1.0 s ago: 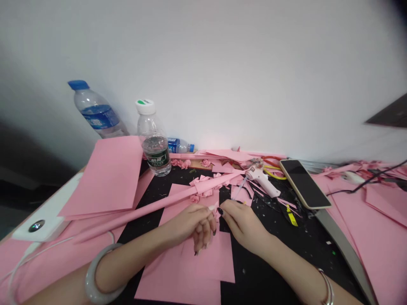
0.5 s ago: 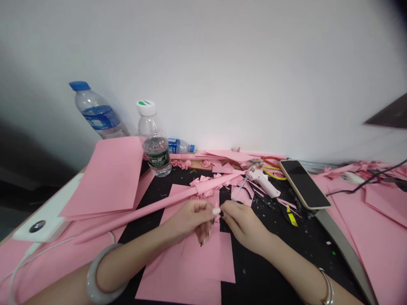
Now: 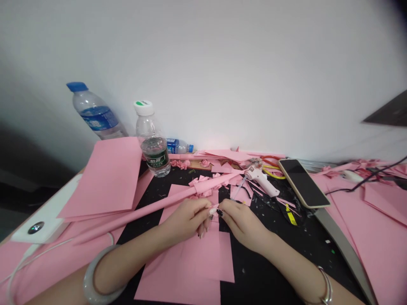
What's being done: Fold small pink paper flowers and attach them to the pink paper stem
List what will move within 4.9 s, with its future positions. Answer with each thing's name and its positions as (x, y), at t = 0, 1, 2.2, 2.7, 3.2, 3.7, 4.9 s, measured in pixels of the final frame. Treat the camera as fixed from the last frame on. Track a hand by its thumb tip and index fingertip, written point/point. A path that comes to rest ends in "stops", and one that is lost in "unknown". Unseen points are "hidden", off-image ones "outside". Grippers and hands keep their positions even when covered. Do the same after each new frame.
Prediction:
small pink paper flower: (214, 211) (216, 205) (214, 210) (213, 209) (214, 211) (213, 207) (206, 195)
pale pink hot glue gun: (259, 176) (259, 176) (259, 176) (259, 176) (259, 176) (259, 176) (270, 165)
left hand: (214, 209)/(208, 223) (213, 204)/(216, 203) (216, 216)/(220, 208) (215, 213)/(216, 206) (218, 219)/(215, 210) (219, 214)/(214, 206) (212, 199)/(206, 193)
right hand: (222, 211)/(222, 221) (221, 210)/(223, 218) (220, 212)/(222, 222) (221, 209)/(219, 217) (223, 209)/(220, 216) (229, 205)/(222, 206) (263, 172)/(262, 172)

